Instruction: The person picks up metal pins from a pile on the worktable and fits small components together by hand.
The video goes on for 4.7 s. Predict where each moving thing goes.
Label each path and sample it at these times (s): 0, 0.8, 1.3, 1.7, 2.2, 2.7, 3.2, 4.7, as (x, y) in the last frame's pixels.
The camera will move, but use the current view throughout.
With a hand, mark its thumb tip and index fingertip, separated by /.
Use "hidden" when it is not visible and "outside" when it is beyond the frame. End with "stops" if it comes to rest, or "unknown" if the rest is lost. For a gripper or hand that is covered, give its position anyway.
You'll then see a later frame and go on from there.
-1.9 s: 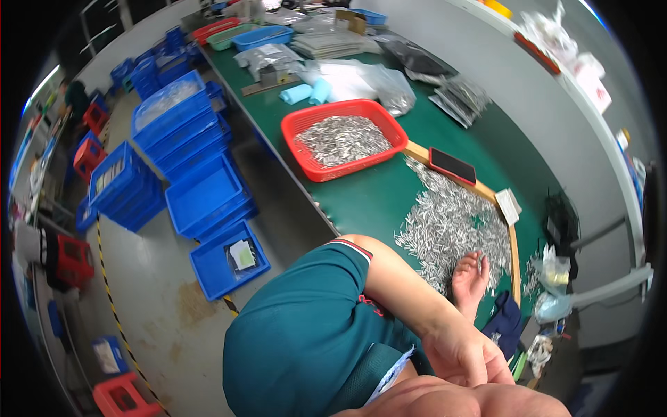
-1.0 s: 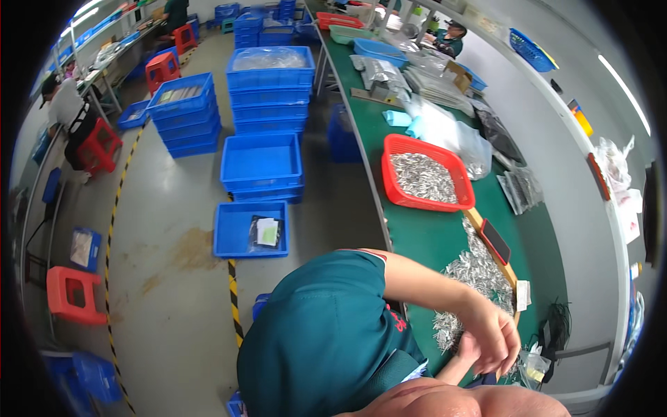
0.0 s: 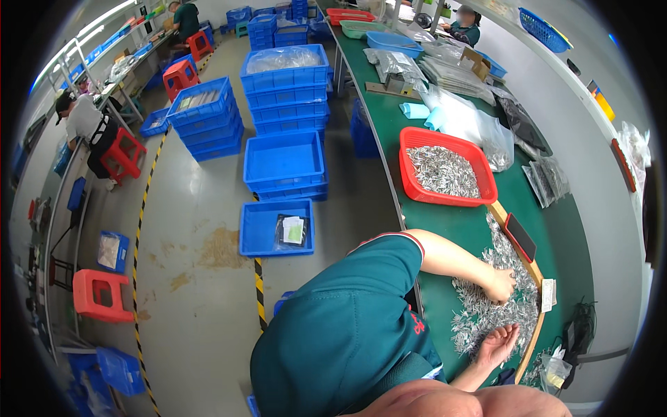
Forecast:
left hand: (492, 304)/(494, 301) (494, 315)/(501, 316) (496, 314)/(501, 314) (495, 314)/(500, 313) (495, 312)/(504, 310) (498, 308)/(505, 305) (494, 315)/(501, 315) (477, 310)/(487, 306)
right hand: (518, 330)/(517, 324) (501, 322)/(495, 319) (502, 324)/(499, 318) (500, 323)/(498, 317) (506, 328)/(500, 327) (507, 329)/(503, 325) (499, 322)/(494, 319) (504, 329)/(500, 326)

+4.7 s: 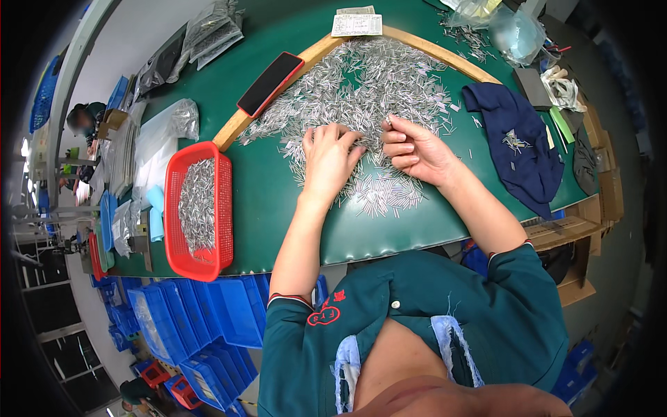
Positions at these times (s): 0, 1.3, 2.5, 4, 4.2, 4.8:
small bunch of metal pins: (388, 122) (370, 132) (377, 133) (401, 134) (413, 104) (373, 126)
left hand: (363, 152)/(359, 134) (369, 139)/(371, 120) (379, 148)/(378, 125) (365, 144)/(344, 113) (376, 163)/(351, 126) (360, 133)/(362, 123)
right hand: (394, 116)/(388, 127) (381, 130)/(372, 131) (384, 127)/(382, 138) (401, 108)/(393, 118) (418, 95)/(410, 106) (384, 124)/(375, 133)

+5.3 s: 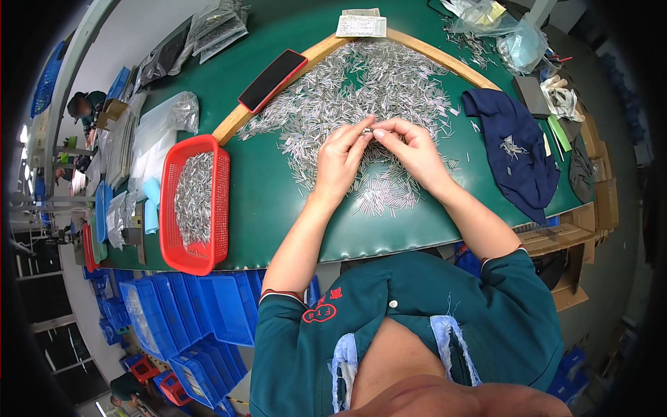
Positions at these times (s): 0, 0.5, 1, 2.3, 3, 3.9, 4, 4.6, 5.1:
small bunch of metal pins: (368, 130) (369, 130) (374, 133) (375, 136) (378, 139) (380, 137) (380, 137) (384, 149) (413, 126)
left hand: (369, 139)/(371, 119) (367, 136)/(369, 114) (369, 140)/(374, 119) (374, 142)/(374, 116) (387, 154)/(377, 133) (390, 154)/(377, 138) (390, 154)/(377, 138) (384, 152)/(379, 130) (354, 168)/(338, 130)
right hand: (380, 133)/(372, 129) (380, 141)/(378, 129) (381, 134)/(373, 132) (379, 142)/(378, 134) (383, 131)/(380, 143) (383, 132)/(379, 139) (383, 132)/(378, 139) (387, 124)/(375, 131) (418, 100)/(413, 112)

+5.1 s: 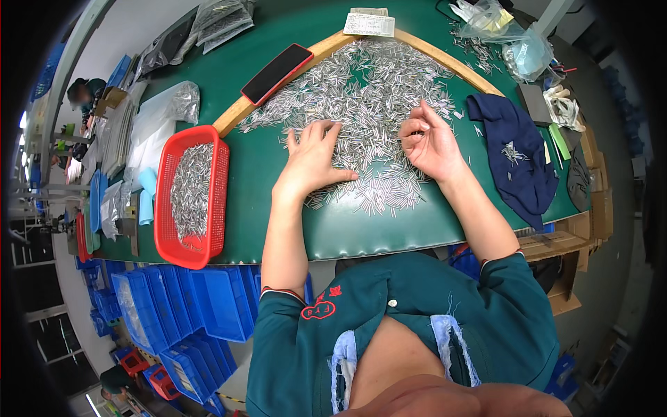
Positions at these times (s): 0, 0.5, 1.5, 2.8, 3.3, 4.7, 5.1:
small bunch of metal pins: (417, 127) (394, 121) (379, 129) (375, 132) (376, 133) (382, 131) (382, 132)
left hand: (356, 166)/(342, 127) (355, 136)/(357, 127) (373, 138)/(378, 123) (375, 135)/(378, 121) (374, 137)/(378, 125) (381, 142)/(383, 123) (382, 142)/(379, 126)
right hand: (423, 101)/(418, 113) (399, 115)/(392, 125) (384, 128)/(379, 130) (383, 134)/(381, 128) (381, 136)/(378, 131) (388, 129)/(386, 139) (389, 128)/(387, 138)

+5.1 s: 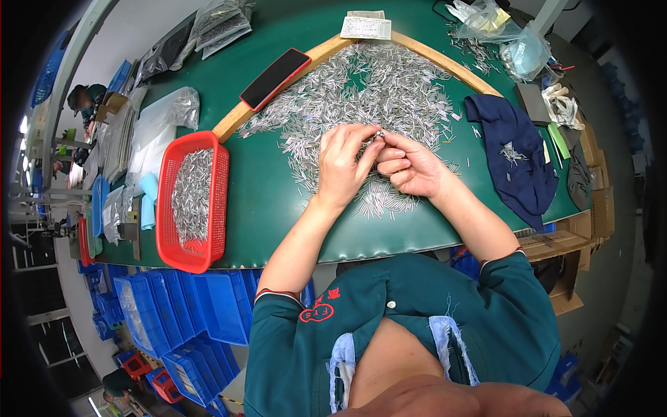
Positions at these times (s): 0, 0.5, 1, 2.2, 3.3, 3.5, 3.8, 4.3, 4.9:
small bunch of metal pins: (379, 136) (394, 141) (397, 113) (376, 132) (371, 131) (371, 131) (373, 132) (376, 136) (376, 137)
left hand: (380, 145)/(376, 130) (374, 146)/(362, 125) (365, 145)/(365, 135) (369, 143)/(375, 127) (369, 137)/(372, 123) (370, 134)/(376, 122) (370, 136)/(376, 124) (374, 141)/(380, 127) (373, 144)/(377, 124)
right hand: (386, 131)/(384, 141) (396, 119)/(389, 133) (407, 109)/(392, 112) (378, 136)/(375, 136) (380, 138)/(376, 131) (384, 138)/(377, 131) (386, 139)/(379, 130) (386, 140)/(383, 134) (381, 150)/(382, 138)

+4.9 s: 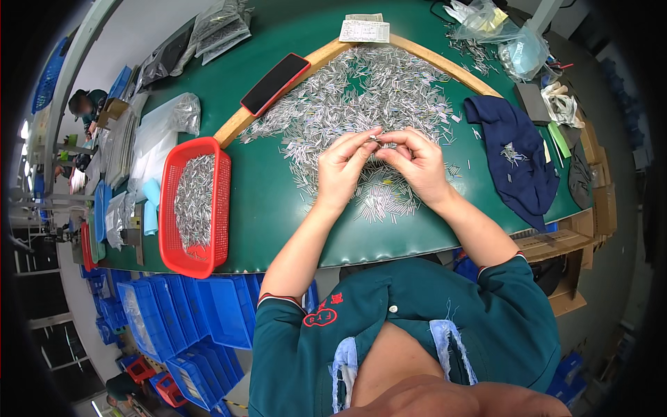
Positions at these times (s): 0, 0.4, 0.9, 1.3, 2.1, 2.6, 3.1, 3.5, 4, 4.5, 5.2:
small bunch of metal pins: (376, 141) (376, 144) (381, 138) (382, 138) (374, 147) (377, 146) (379, 143) (371, 142) (375, 151) (426, 112) (377, 135)
left hand: (374, 147)/(377, 128) (376, 150)/(376, 132) (378, 149)/(379, 130) (379, 149)/(380, 131) (354, 130)/(367, 134) (368, 141)/(381, 139) (366, 138)/(381, 130) (367, 138)/(367, 120) (373, 145)/(364, 120) (353, 161)/(328, 129) (358, 139)/(361, 130)
right hand: (382, 153)/(382, 141) (382, 137)/(379, 144) (386, 135)/(383, 147) (386, 136)/(383, 147) (381, 139)/(366, 149) (388, 132)/(376, 146) (394, 126)/(392, 146) (383, 134)/(377, 150) (379, 142)/(373, 153) (427, 106)/(424, 113) (387, 132)/(378, 142)

